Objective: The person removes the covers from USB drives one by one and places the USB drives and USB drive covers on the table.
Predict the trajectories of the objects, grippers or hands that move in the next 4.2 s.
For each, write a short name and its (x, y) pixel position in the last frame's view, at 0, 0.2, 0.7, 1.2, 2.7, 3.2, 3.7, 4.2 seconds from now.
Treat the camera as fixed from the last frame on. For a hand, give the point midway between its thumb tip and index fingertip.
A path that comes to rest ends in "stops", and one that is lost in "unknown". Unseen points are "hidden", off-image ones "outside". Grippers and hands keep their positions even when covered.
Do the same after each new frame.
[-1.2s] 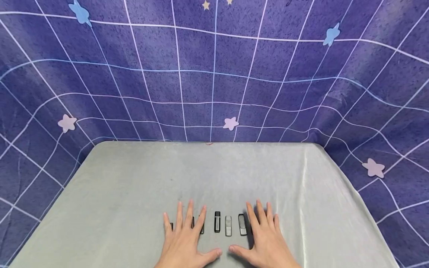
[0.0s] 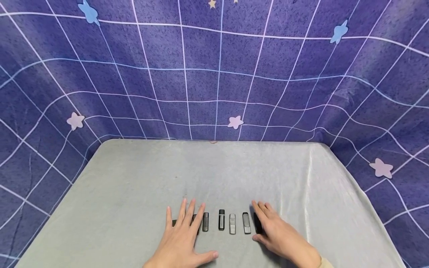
black USB drive with blue connector: hidden hidden hidden (272, 226) (264, 210) (250, 209) (253, 205) (241, 201)
small black USB cap: hidden hidden hidden (270, 217) (259, 204) (240, 210) (247, 201) (225, 199)
right hand: (249, 220) (250, 223) (252, 223) (265, 225) (254, 210) (239, 212) (240, 209) (228, 203)

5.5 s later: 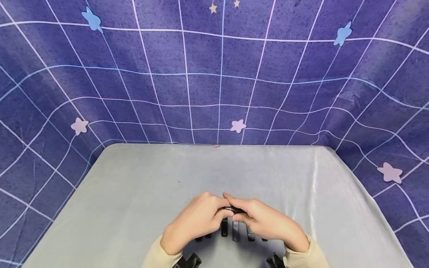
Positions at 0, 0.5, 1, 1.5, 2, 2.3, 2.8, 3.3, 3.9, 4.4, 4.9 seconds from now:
black USB drive with blue connector: (237, 211) (237, 212) (245, 210) (264, 188) (273, 182) (278, 182) (273, 185) (273, 189) (274, 195) stops
small black USB cap: (226, 208) (224, 209) (211, 198) (199, 187) (204, 187) (222, 195) (250, 189) (259, 189) (265, 190) stops
right hand: (223, 205) (222, 209) (234, 204) (250, 186) (257, 182) (263, 181) (265, 180) (266, 185) (268, 192) stops

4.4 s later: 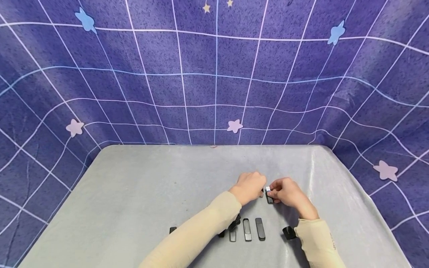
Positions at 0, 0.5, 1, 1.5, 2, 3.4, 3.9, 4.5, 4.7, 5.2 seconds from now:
dark gray USB drive: (260, 229) (260, 229) (260, 229) (260, 229) (260, 229) (260, 233) (259, 233) (246, 200) (238, 198) (232, 200)
dark gray USB cap: (261, 237) (261, 237) (261, 237) (261, 237) (261, 237) (262, 238) (261, 238) (239, 206) (230, 204) (224, 203)
left hand: (257, 192) (258, 193) (244, 187) (216, 185) (209, 185) (222, 198) (223, 202) (228, 205) (227, 203) (220, 209)
right hand: (264, 193) (265, 193) (261, 180) (244, 179) (232, 185) (250, 221) (248, 225) (239, 202) (233, 200) (225, 203)

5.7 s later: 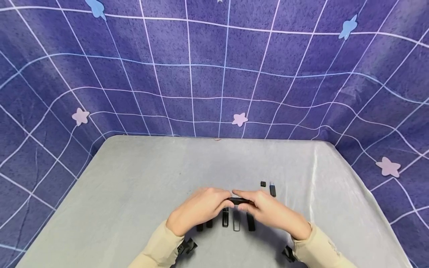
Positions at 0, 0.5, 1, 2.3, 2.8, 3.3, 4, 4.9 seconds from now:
dark gray USB drive: (239, 201) (239, 194) (248, 185) (251, 194) (251, 193) (290, 175) (263, 180) (262, 184)
dark gray USB cap: (231, 199) (230, 196) (235, 184) (239, 196) (238, 193) (242, 186) (245, 178) (252, 182)
left hand: (226, 206) (231, 204) (229, 199) (229, 201) (234, 202) (203, 182) (240, 179) (235, 183)
right hand: (231, 198) (228, 197) (234, 194) (242, 204) (230, 189) (268, 177) (255, 184) (250, 191)

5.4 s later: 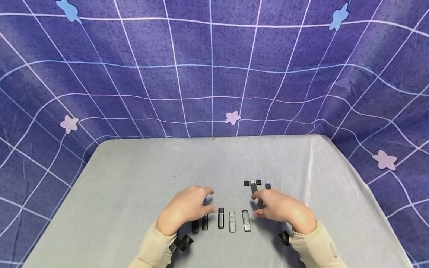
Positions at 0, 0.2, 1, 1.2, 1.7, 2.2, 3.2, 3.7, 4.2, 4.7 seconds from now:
glossy black USB drive: (246, 220) (246, 220) (246, 220) (246, 220) (250, 217) (255, 199) (241, 198) (240, 205) (237, 203) (233, 206)
glossy black USB cap: (247, 228) (247, 228) (247, 228) (247, 228) hidden hidden (233, 206) (230, 201) (228, 202) (225, 205)
left hand: (210, 201) (208, 201) (209, 223) (203, 224) (211, 218) (219, 215) (221, 211) (228, 196) (225, 204) (224, 209)
right hand: (248, 208) (247, 204) (240, 221) (238, 222) (241, 219) (243, 199) (227, 203) (227, 213) (223, 195) (220, 201)

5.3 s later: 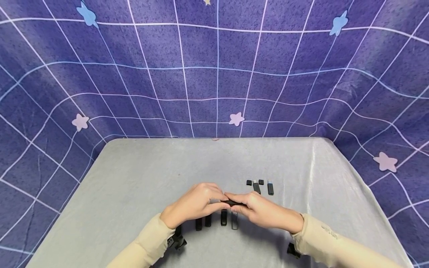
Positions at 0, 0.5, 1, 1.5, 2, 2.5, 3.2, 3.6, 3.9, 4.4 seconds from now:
glossy black USB drive: (236, 204) (235, 205) (234, 206) (234, 208) (263, 182) (244, 180) (243, 185) stops
glossy black USB cap: (226, 202) (224, 203) (222, 205) (223, 207) (206, 179) (229, 178) (236, 182) stops
left hand: (225, 207) (222, 208) (222, 209) (226, 211) (206, 181) (228, 181) (232, 184) (233, 184) (226, 189) (205, 213)
right hand: (222, 201) (221, 202) (222, 203) (222, 204) (252, 178) (238, 180) (239, 189) (242, 191) (255, 193) (236, 218)

